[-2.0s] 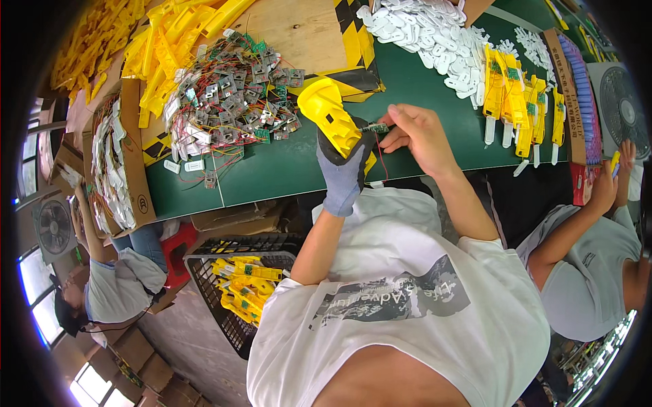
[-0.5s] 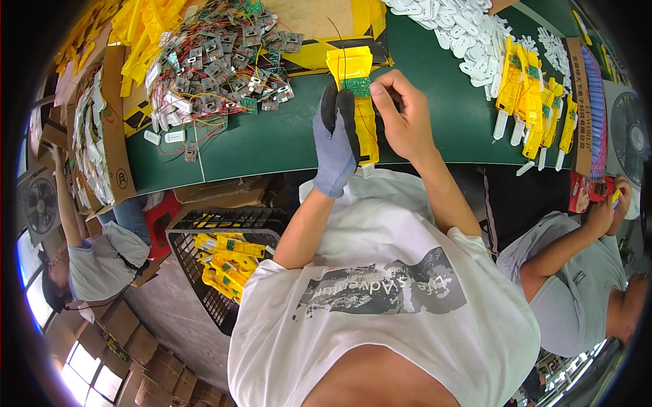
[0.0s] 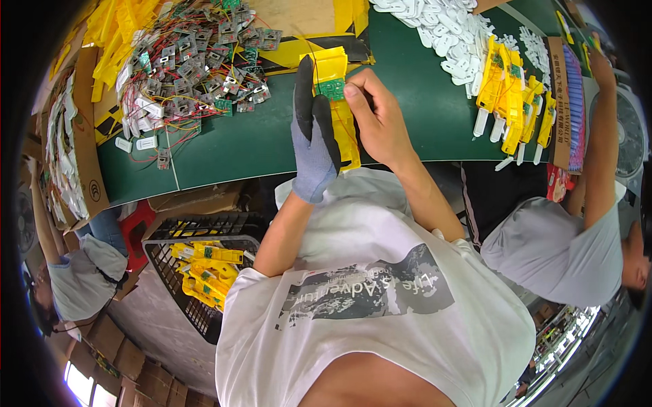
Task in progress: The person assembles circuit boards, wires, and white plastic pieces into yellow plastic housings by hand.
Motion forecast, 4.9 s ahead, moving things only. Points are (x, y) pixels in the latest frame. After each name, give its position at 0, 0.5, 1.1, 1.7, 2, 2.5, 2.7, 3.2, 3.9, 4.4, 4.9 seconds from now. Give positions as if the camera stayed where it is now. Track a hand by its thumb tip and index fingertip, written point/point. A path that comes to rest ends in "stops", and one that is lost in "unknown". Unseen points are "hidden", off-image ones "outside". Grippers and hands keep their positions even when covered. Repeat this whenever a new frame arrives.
yellow plastic housing: (337, 107) (340, 114) (355, 117) (360, 114) (354, 118) (359, 115) (359, 116) (357, 115) (359, 117) (321, 142) hidden
green circuit board with wires: (331, 90) (342, 96) (355, 101) (358, 96) (356, 103) (357, 96) (356, 99) (351, 99) (356, 100) (322, 132) hidden
small white plastic piece: hidden hidden (435, 63) (443, 63) (400, 80) (379, 112) (376, 115) (367, 98) (370, 100) (330, 136) hidden
left hand: (326, 100)/(317, 70) (333, 106)/(332, 75) (356, 107)/(350, 74) (356, 112)/(350, 73) (350, 117)/(357, 84) (354, 104)/(358, 86) (355, 102)/(356, 88) (351, 104)/(349, 88) (358, 106)/(358, 93) (315, 155)/(295, 127) (191, 291)/(182, 295)
right hand: (348, 90)/(350, 97) (405, 85)/(405, 86) (439, 65)/(447, 66) (442, 66)/(453, 62) (394, 91)/(390, 78) (385, 104)/(384, 104) (375, 110)/(379, 104) (362, 115)/(363, 83) (369, 116)/(369, 87) (355, 155)/(334, 122) (313, 151)/(296, 131)

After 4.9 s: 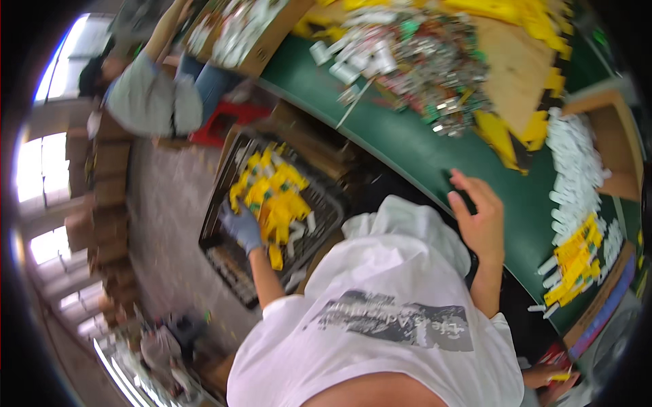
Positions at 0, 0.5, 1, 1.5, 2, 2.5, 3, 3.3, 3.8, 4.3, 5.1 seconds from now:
black plastic crate of housings: (270, 211) (270, 211) (255, 223) (261, 212) (259, 235) (275, 252) (281, 241) (272, 243) (287, 230) stops
yellow plastic housing: hidden hidden hidden hidden hidden hidden hidden hidden hidden outside (383, 98)
left hand: (238, 200)/(226, 195) (398, 10)/outside (311, 259)/(296, 248) (299, 249)/(285, 242) (242, 316)/(236, 318) (265, 327)/(260, 326) (281, 313)/(282, 313) (256, 308)/(242, 316) (388, 44)/(385, 27) (464, 14)/outside (398, 130)/(396, 100)
right hand: (454, 195)/(457, 174) (504, 198)/(513, 185) (307, 179)/(311, 158) (313, 163)/(312, 156) (306, 171)/(303, 164) (297, 170)/(297, 165) (294, 163)/(295, 157) (286, 174)/(285, 162) outside (400, 391)/(412, 390) (478, 116)/(482, 96)

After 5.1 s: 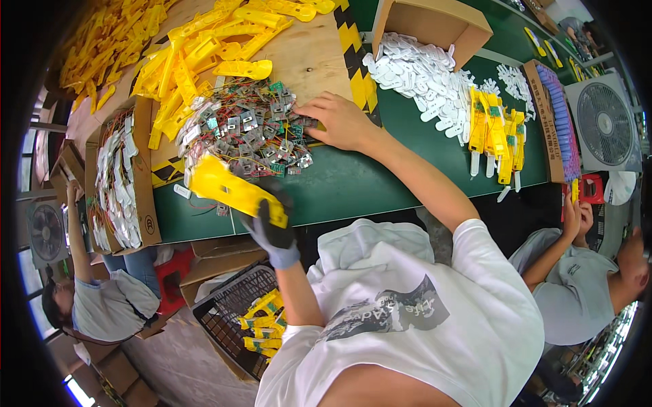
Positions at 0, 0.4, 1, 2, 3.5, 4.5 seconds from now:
yellow plastic housing: (237, 191) (240, 193) outside (402, 17) (323, 5) (354, 6)
green circuit board with wires: (306, 122) (367, 89) (425, 12) (413, 2) outside outside
left hand: (264, 203)/(248, 182) (273, 192)/(254, 177) outside (388, 6)/(394, 1) outside outside
right hand: (314, 128)/(303, 112) (358, 91)/(353, 82) (446, 11)/outside outside (403, 83)/(363, 70) (397, 114)/(393, 110)

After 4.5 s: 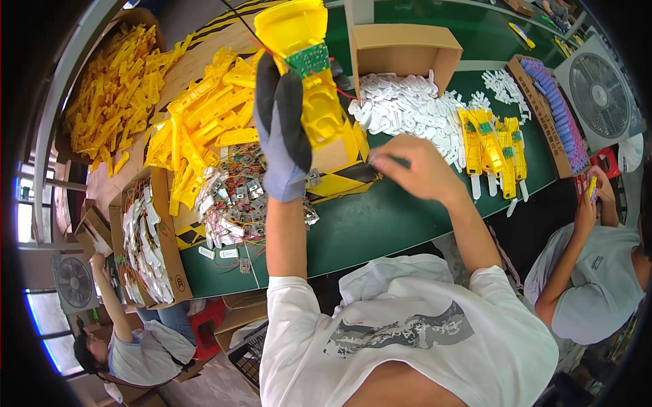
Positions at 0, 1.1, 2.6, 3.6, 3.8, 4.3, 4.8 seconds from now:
black plastic crate of housings: (250, 356) (250, 356) (250, 356) (294, 366) (295, 362) (280, 359) (280, 359)
yellow plastic housing: (309, 76) (355, 207) (362, 207) hidden hidden hidden hidden
green circuit board with wires: (308, 60) (346, 197) (356, 196) hidden hidden hidden hidden
small white plastic piece: hidden (379, 195) (365, 194) hidden hidden hidden hidden
green circuit board with wires: hidden hidden (334, 220) (334, 220) (334, 220) (350, 228) (384, 173)
left hand: (282, 77)/(296, 51) (348, 193)/(325, 175) (359, 201)/(353, 192) (291, 386)/(279, 389) (257, 356)/(244, 356) (256, 139)/(255, 117) (239, 121)/(220, 108)
right hand: (383, 161)/(380, 157) (377, 200)/(380, 195) (369, 204)/(363, 187) (398, 201)/(395, 181) (376, 214)/(371, 193) (352, 235)/(344, 223) (397, 175)/(387, 162)

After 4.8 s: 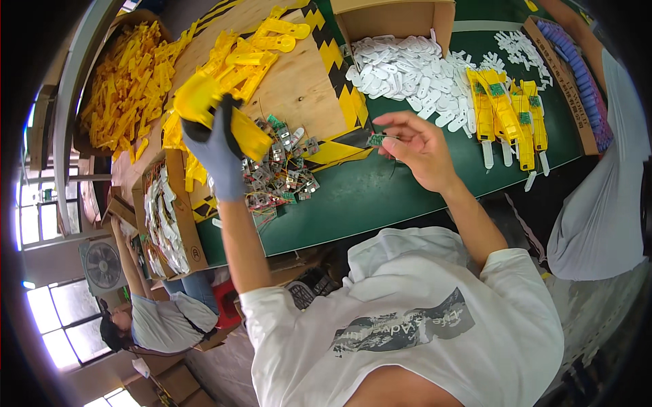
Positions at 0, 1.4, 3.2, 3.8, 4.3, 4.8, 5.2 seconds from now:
yellow plastic housing: (222, 115) (328, 192) (353, 191) (368, 182) stops
green circuit board with wires: (377, 139) (334, 178) (379, 197) (363, 165) (365, 167) (368, 165) (369, 170)
left hand: (225, 102)/(208, 93) (318, 178)/(316, 151) (334, 169)/(350, 158) (336, 167)/(353, 152) (337, 170)/(354, 165) (345, 176)/(353, 158) (360, 177)/(358, 162)
right hand: (387, 140)/(378, 127) (408, 205)/(407, 200) (386, 201)/(383, 191) (365, 171)/(362, 158) (367, 173)/(365, 159) (371, 169)/(369, 156) (373, 168)/(366, 158)

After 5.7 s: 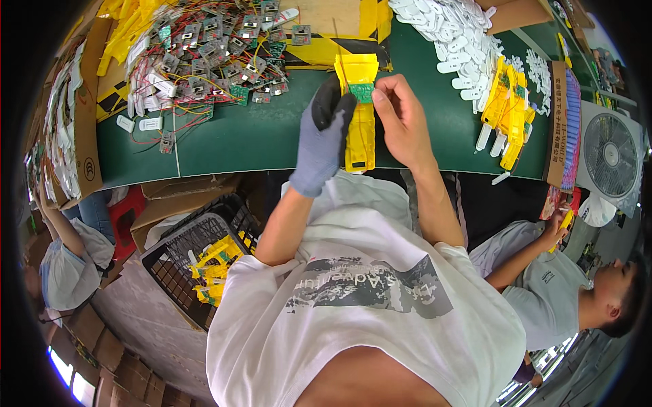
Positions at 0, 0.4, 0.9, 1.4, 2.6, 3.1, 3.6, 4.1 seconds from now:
small white plastic piece: hidden hidden hidden (461, 43) (377, 120) (388, 109) (390, 104) (385, 116)
left hand: (349, 99)/(349, 80) (352, 105)/(348, 78) (354, 101)/(347, 74) (352, 101)/(357, 83) (358, 108)/(358, 93) (349, 104)/(348, 91) (348, 103)/(347, 92) (355, 105)/(352, 91)
right hand: (373, 95)/(375, 99) (373, 92)/(372, 98) (456, 48)/(458, 45) (454, 46)/(461, 42) (377, 124)/(381, 120) (391, 118)/(402, 105) (384, 114)/(390, 106) (388, 110)/(388, 105)

